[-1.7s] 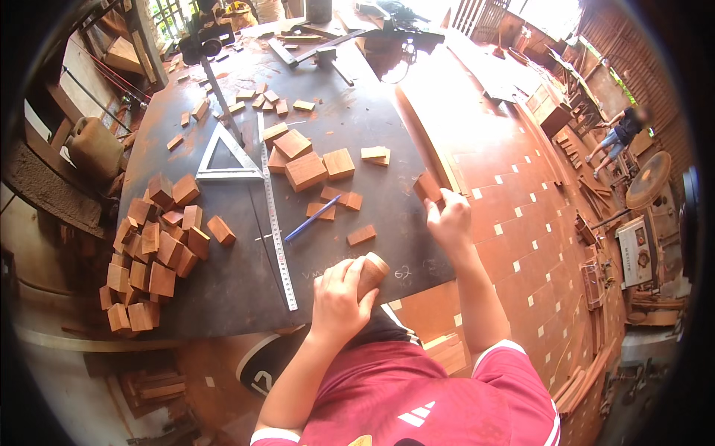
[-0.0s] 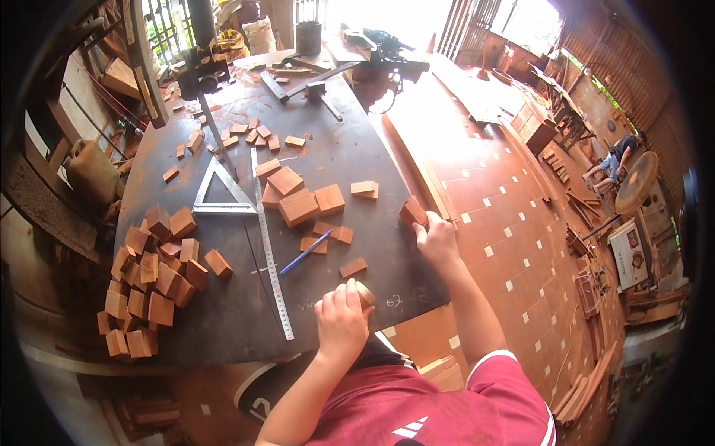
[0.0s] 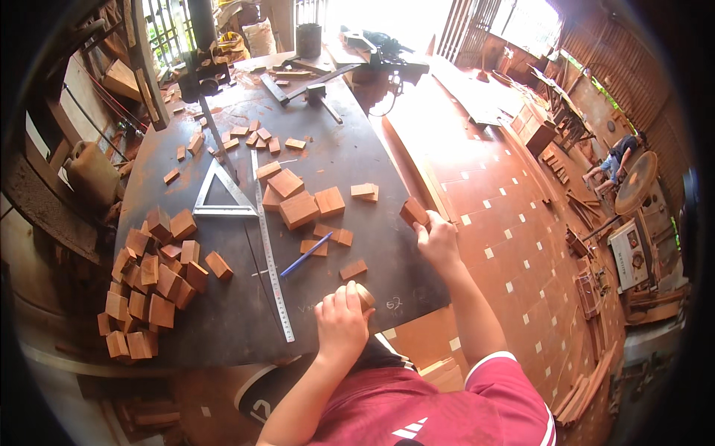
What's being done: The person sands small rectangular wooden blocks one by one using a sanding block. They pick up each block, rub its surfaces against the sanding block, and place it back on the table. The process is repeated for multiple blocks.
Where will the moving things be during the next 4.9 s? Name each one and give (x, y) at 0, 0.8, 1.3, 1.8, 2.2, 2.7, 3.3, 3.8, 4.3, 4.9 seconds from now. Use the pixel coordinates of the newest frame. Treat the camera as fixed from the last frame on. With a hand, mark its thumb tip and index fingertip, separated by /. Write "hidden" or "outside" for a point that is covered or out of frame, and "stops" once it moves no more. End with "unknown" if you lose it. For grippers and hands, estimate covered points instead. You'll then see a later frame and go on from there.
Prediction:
cylindrical sanding block: (362, 298) (363, 293) (350, 285) (347, 294) (338, 297) (338, 297) (338, 297) (335, 294) (357, 297) (345, 304)
stack of flat wooden pieces: (414, 214) (413, 210) (378, 263) (371, 276) (359, 285) (351, 283) (358, 207) stops
small rectangular wooden block: (219, 265) (219, 265) (219, 265) (219, 265) (219, 265) (219, 265) (219, 265) (222, 261) (328, 307) (333, 306)
thin flat wooden piece: hidden hidden hidden hidden hidden (344, 285) (201, 266) (199, 269) stops
left hand: (370, 310)/(352, 281) (375, 304)/(353, 275) (377, 300)/(340, 264) (377, 303)/(342, 269) (374, 310)/(335, 275) (364, 316)/(327, 275) (231, 291)/(197, 263) (233, 271)/(215, 247) (337, 323)/(319, 287) (344, 323)/(326, 296)
right hand: (415, 224)/(423, 218) (415, 223)/(417, 217) (396, 265)/(382, 267) (390, 275)/(394, 288) (378, 287)/(375, 299) (362, 297)/(359, 282) (360, 240)/(369, 211) (353, 310)/(331, 281) (361, 313)/(359, 274) (350, 321)/(346, 277)

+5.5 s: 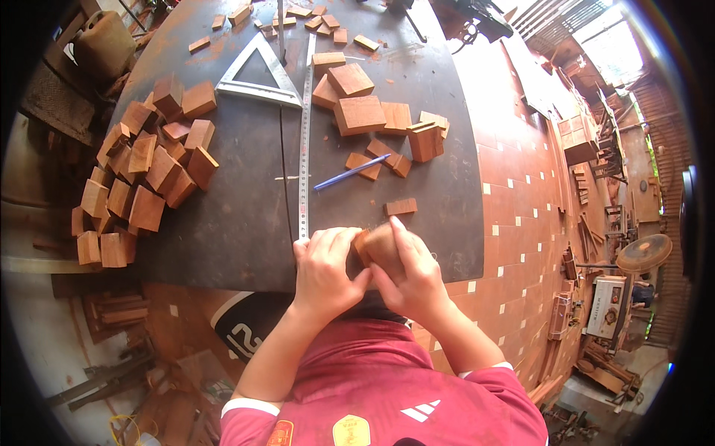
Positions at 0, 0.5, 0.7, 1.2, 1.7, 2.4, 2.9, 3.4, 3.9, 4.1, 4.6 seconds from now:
cylindrical sanding block: (384, 251) (395, 267) (387, 241) (395, 259) (398, 259) (393, 268) (402, 267) (390, 243) (393, 241) (400, 259) (390, 232)
right hand: (375, 269)/(392, 220) (381, 279)/(401, 230) (373, 262)/(397, 212) (378, 272)/(401, 224) (381, 275)/(405, 226) (378, 281)/(404, 232) (390, 279)/(412, 235) (379, 265)/(405, 219) (381, 258)/(406, 214) (385, 273)/(410, 228) (376, 252)/(402, 206)

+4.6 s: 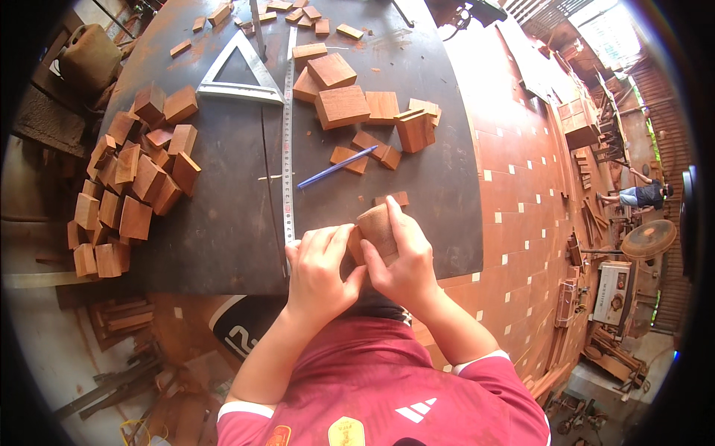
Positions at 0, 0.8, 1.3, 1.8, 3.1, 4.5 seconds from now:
cylindrical sanding block: (378, 230) (387, 232) (386, 271) (383, 251) (413, 252) (379, 222)
left hand: (361, 270)/(352, 229) (359, 272)/(357, 229) (355, 272)/(358, 230) (354, 271)/(359, 229) (348, 257)/(340, 211) (347, 254)/(340, 233)
right hand: (368, 250)/(393, 201) (388, 261)/(389, 218) (390, 286)/(380, 252) (389, 272)/(378, 233) (407, 272)/(411, 236) (371, 240)/(387, 193)

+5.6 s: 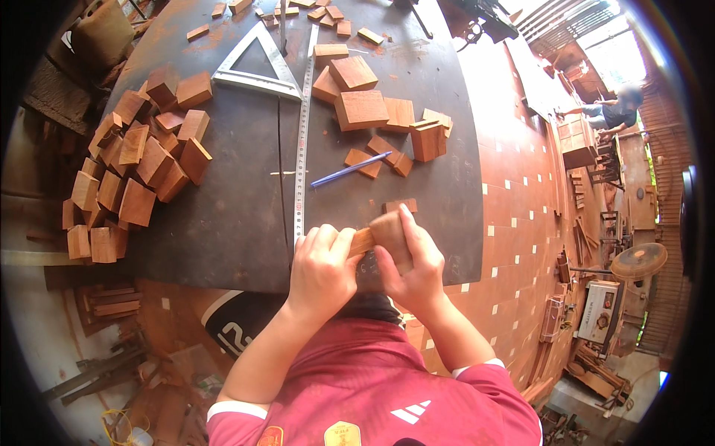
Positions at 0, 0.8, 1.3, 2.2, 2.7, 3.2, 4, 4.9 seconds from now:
cylindrical sanding block: (391, 237) (388, 230) (396, 257) (395, 238) (416, 256) (384, 269) (383, 272) (395, 258)
small rectangular wooden block: (360, 241) (359, 240) (363, 242) (364, 237) (360, 249) (363, 253) stops
left hand: (354, 257)/(353, 233) (356, 256)/(354, 234) (357, 256)/(355, 233) (358, 254)/(355, 231) (366, 276)/(357, 240) (360, 276)/(364, 232) (355, 275)/(364, 235) (354, 274)/(363, 235)
right hand: (379, 252)/(404, 207) (377, 243)/(401, 198) (380, 260)/(409, 215) (382, 252)/(411, 208) (401, 269)/(434, 224) (381, 288)/(391, 249) (388, 290)/(390, 252) (389, 285)/(393, 249)

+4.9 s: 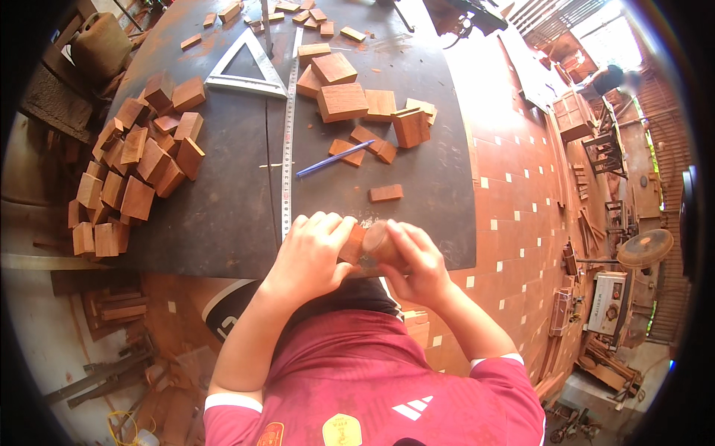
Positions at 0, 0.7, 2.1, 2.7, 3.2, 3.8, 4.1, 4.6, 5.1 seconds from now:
cylindrical sanding block: (383, 244) (386, 244) (370, 263) (391, 230) (434, 243) (418, 248) (399, 244) (371, 237) (355, 239)
small rectangular wooden block: (352, 243) (353, 248) (356, 239) (354, 239) (328, 175) (331, 207) (340, 228) (332, 239) (331, 243)
left hand: (345, 262)/(351, 222) (343, 268)/(351, 225) (344, 260)/(351, 218) (356, 264)/(351, 217) (336, 200)/(320, 156) (332, 228)/(312, 194) (334, 243)/(321, 219) (338, 264)/(321, 213) (340, 264)/(328, 223)
right hand: (380, 272)/(380, 234) (380, 274)/(382, 239) (378, 274)/(378, 239) (387, 256)/(391, 218) (416, 256)/(443, 221) (405, 263)/(428, 227) (388, 263)/(408, 222) (366, 260)/(380, 212) (364, 267)/(356, 227)

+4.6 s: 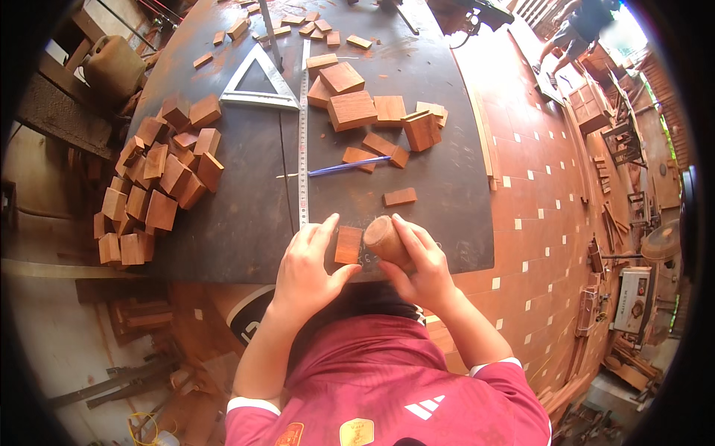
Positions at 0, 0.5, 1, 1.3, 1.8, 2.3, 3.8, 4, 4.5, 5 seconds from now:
cylindrical sanding block: (385, 241) (370, 244) (375, 235) (370, 240) (363, 253) (365, 261) (353, 245) (360, 212) (355, 225) (355, 232)
left hand: (355, 269)/(337, 220) (357, 268)/(344, 228) (357, 268)/(345, 228) (352, 265)/(344, 227) (355, 265)/(344, 226) (350, 261)/(344, 225) (349, 247)/(339, 212) (345, 245)/(339, 213) (350, 251)/(339, 215) (348, 250)/(340, 215)
right hand: (382, 263)/(393, 215) (381, 270)/(370, 231) (387, 263)/(368, 224) (382, 260)/(362, 222) (380, 272)/(360, 238) (379, 271)/(359, 236) (364, 259)/(343, 226) (364, 244)/(349, 202) (365, 253)/(350, 216) (368, 252)/(354, 211)

